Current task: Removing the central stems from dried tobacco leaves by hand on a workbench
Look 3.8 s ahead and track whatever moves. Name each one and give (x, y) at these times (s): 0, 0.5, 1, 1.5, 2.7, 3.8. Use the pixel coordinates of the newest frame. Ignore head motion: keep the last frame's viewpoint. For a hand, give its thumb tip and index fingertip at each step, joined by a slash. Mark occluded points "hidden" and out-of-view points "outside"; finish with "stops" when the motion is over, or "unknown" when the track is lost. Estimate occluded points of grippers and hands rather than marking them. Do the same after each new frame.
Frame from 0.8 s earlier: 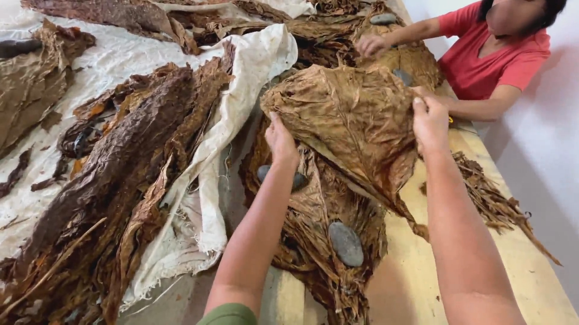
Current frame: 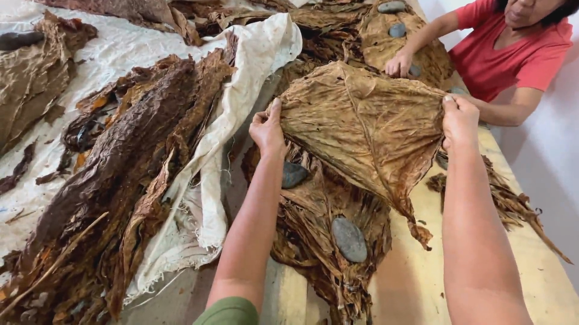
large tan dried tobacco leaf: (364, 131) (359, 94) (342, 57) (328, 103) (329, 160) (358, 169)
grey oval stone: (349, 239) (349, 239) (349, 239) (349, 239) (363, 248) (428, 261)
left hand: (277, 100)/(267, 118) (335, 112)/(334, 130) (339, 112)/(337, 111) (309, 121)/(311, 130) (298, 183)/(289, 180) (329, 157)/(315, 157)
right hand: (447, 98)/(441, 97) (433, 51)/(439, 69) (392, 70)/(384, 87) (382, 133)/(380, 132) (364, 264)/(365, 228) (427, 283)/(430, 238)

